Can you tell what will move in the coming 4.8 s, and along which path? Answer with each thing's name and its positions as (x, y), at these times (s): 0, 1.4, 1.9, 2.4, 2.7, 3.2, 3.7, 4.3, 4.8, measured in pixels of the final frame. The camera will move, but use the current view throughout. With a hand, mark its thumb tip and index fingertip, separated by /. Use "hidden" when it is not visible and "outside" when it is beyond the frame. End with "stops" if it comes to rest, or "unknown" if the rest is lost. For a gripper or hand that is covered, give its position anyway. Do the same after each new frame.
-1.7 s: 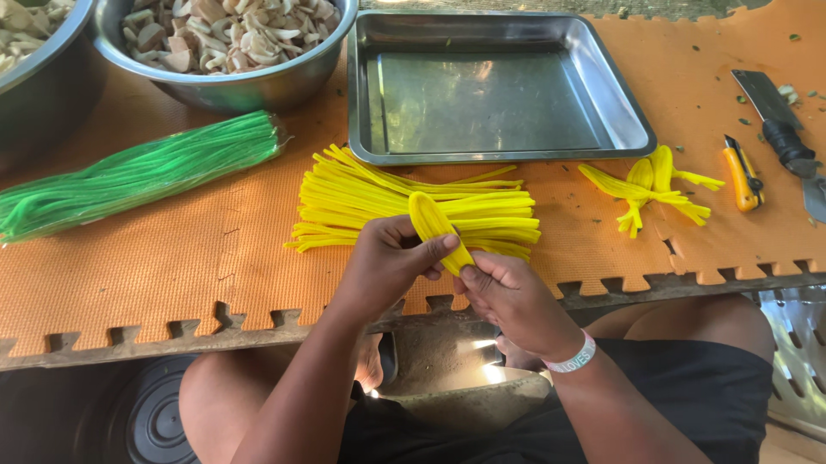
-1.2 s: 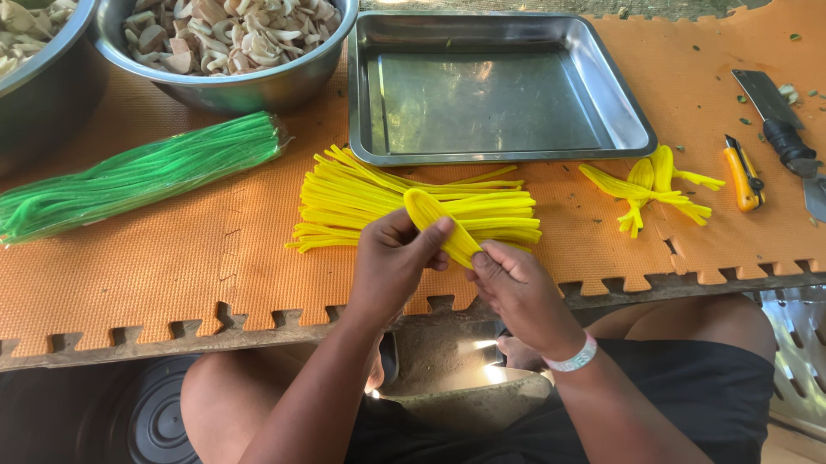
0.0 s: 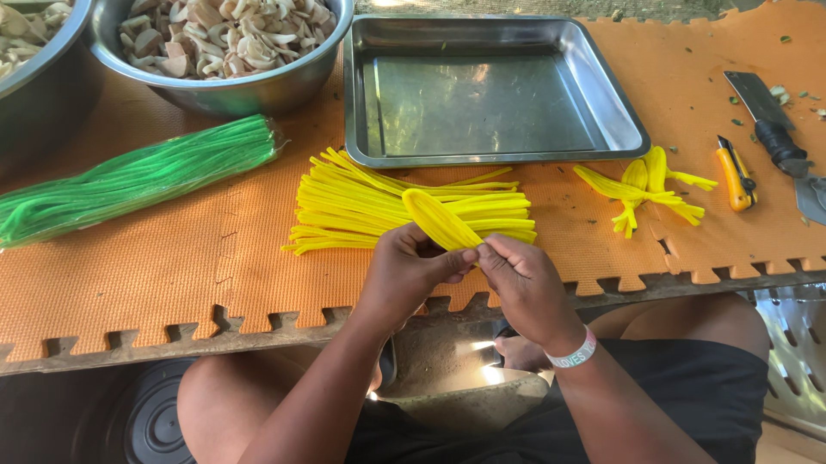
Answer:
yellow pipe cleaner petal: (445, 224) (441, 225) (439, 223) (468, 257) (463, 265) (467, 267) (466, 265) (489, 318) (474, 250)
left hand: (469, 253)/(470, 241) (467, 239)/(473, 242) (469, 240)/(475, 239) (467, 270)/(459, 246) (470, 278)/(456, 281) (465, 277)/(460, 295) (468, 278)/(461, 299) (474, 335)/(489, 340) (461, 266)/(453, 270)
right hand: (482, 252)/(474, 272) (485, 247)/(476, 255) (480, 246)/(475, 259) (492, 251)/(493, 247) (476, 260)/(476, 256) (509, 274)/(494, 246) (496, 269)/(493, 258) (486, 308)/(484, 304) (485, 261)/(482, 271)

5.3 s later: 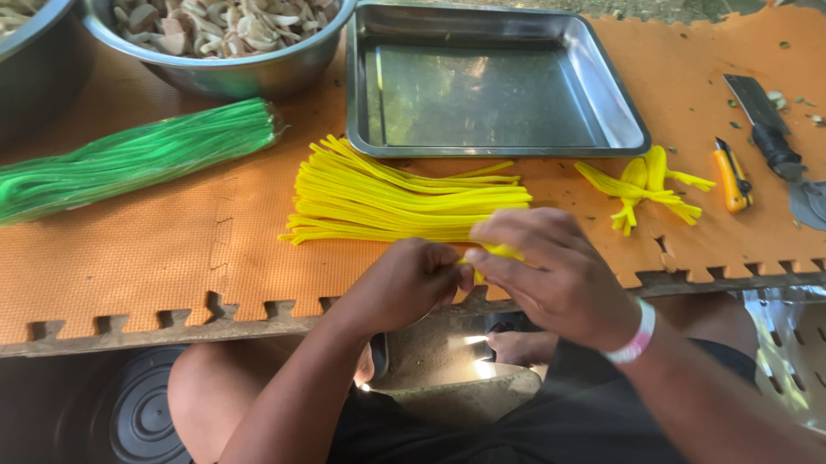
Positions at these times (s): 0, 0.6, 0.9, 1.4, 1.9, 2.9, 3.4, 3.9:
yellow pipe cleaner petal: (470, 264) (470, 273) (497, 282) (478, 269) (473, 271) (458, 253) (457, 260) (464, 275)
left hand: (468, 275)/(462, 291) (473, 286)/(474, 294) (472, 297)/(478, 291) (479, 283)/(470, 284) (471, 284)/(473, 280) (459, 264)/(452, 275) (461, 274)/(459, 282) (464, 287)/(460, 279)
right hand: (495, 275)/(480, 250) (490, 281)/(489, 269) (493, 273)/(494, 288) (487, 274)/(490, 260) (488, 276)/(483, 264) (469, 272)/(466, 249) (475, 262)/(473, 254) (476, 283)/(477, 277)

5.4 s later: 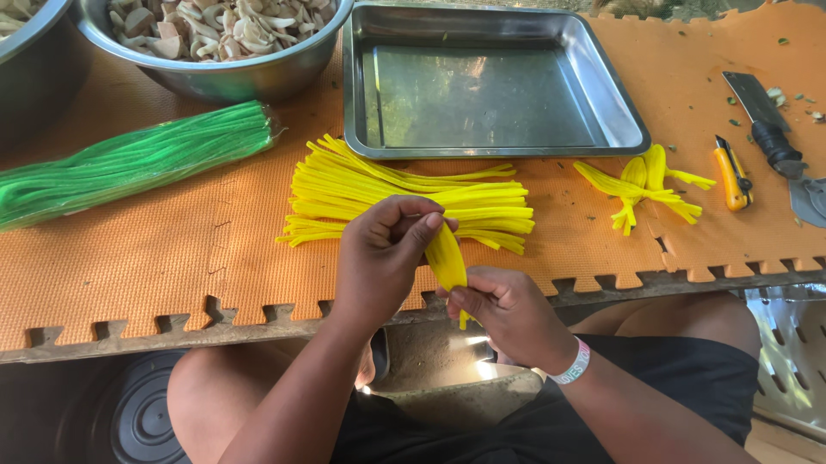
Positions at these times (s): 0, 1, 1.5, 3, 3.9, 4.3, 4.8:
yellow pipe cleaner petal: (445, 259) (450, 263) (456, 261) (624, 186) stops
pair of yellow pipe cleaners: hidden hidden hidden (441, 211) (456, 76) (408, 212) (429, 220)
left hand: (435, 217)/(441, 210) (427, 209)/(444, 219) (448, 225)/(456, 208) (424, 207)/(396, 234) (401, 203)/(402, 199) (439, 244)/(443, 212) (414, 219)/(418, 235)
right hand: (452, 292)/(441, 300) (457, 296)/(439, 307) (463, 279)/(448, 301) (464, 218)/(469, 207) (498, 193)/(502, 189) (480, 256)/(477, 246) (528, 225)/(522, 203)

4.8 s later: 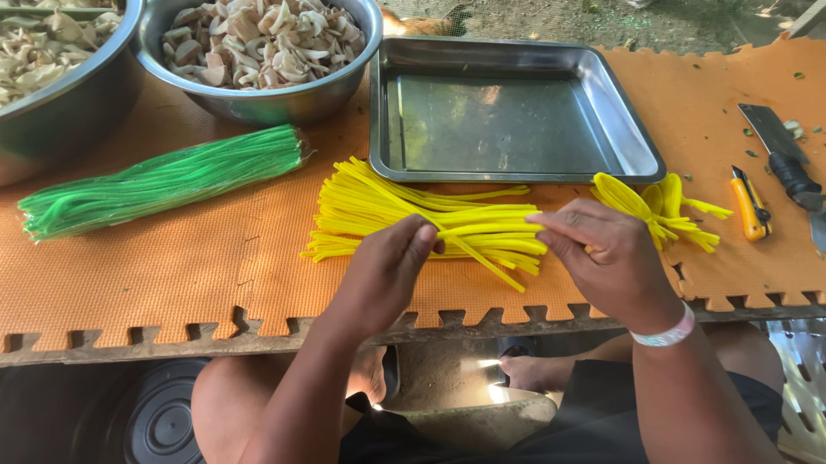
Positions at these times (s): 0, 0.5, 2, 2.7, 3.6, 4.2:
pair of yellow pipe cleaners: (445, 233) (491, 275) (443, 245) (435, 243) (436, 242) (431, 247)
left hand: (431, 232)/(434, 247) (470, 310)/(484, 308) (446, 223)/(435, 216) (429, 214)/(424, 208) (437, 225)/(437, 199) (415, 215)/(427, 203)
right hand: (540, 239)/(534, 218) (558, 181)/(553, 159) (483, 262)/(439, 260) (451, 302)/(453, 270) (453, 296)/(444, 293) (449, 297)/(443, 298)

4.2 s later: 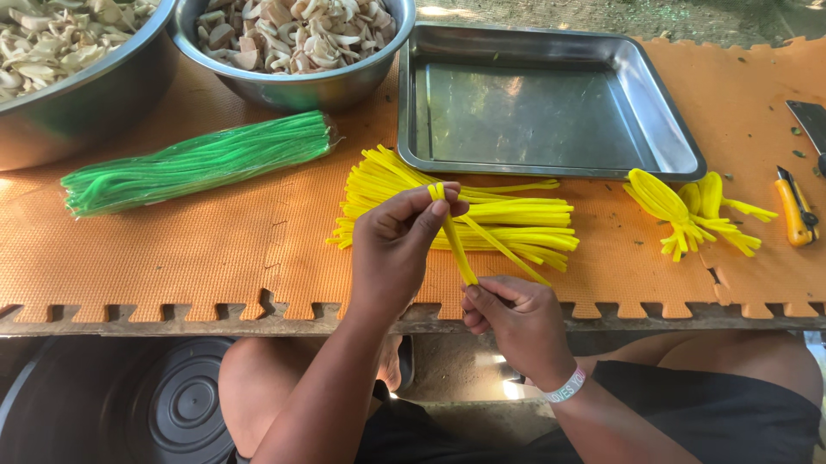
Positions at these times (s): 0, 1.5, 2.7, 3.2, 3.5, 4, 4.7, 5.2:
pair of yellow pipe cleaners: (454, 238) (498, 255) (497, 266) (491, 273) (497, 269) (495, 270) (469, 262) (438, 258)
single yellow pipe cleaner: (469, 222) (469, 222) (469, 222) (469, 222) (469, 222) (469, 222) (469, 222) (459, 170)
left hand: (440, 204)/(452, 193) (480, 241)/(476, 230) (482, 237)/(485, 210) (484, 238)/(480, 222) (486, 238)/(490, 230) (487, 237)/(486, 229) (454, 222)/(456, 214) (427, 208)/(428, 209)
right hand: (470, 289)/(463, 290) (507, 244)/(498, 234) (508, 246)/(507, 231) (501, 249)/(499, 231) (514, 240)/(511, 225) (501, 241)/(501, 225) (514, 226)/(507, 216) (496, 205)/(499, 205)

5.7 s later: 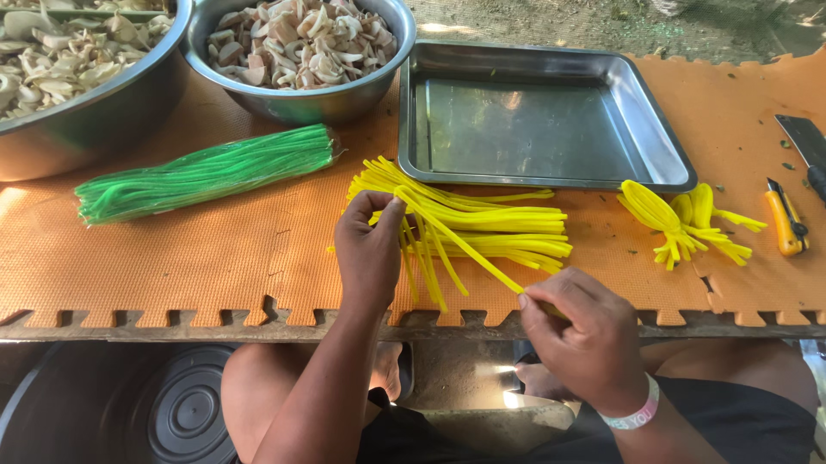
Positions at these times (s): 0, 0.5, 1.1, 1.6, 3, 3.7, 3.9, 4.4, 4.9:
pair of yellow pipe cleaners: (425, 254) (425, 248) (440, 254) (422, 274) (411, 358) (416, 357) (416, 357) (454, 331) (459, 331)
single yellow pipe cleaner: (478, 258) (479, 258) (432, 206) (425, 228) (506, 307) (507, 311) (507, 311) (499, 270) (514, 272)
left hand: (399, 199)/(404, 206) (405, 197)/(406, 203) (428, 212)/(431, 211) (401, 212)/(399, 217) (480, 294)/(479, 291) (484, 289)/(481, 291) (484, 285)/(480, 291) (489, 267)/(490, 270) (501, 267)/(498, 272)
right hand: (526, 298)/(532, 293) (528, 303)/(536, 301) (464, 253)/(468, 239) (521, 278)/(503, 253) (487, 189)/(465, 189) (487, 196)/(487, 181) (489, 192)/(490, 178) (553, 154)/(568, 156) (559, 140)/(558, 138)

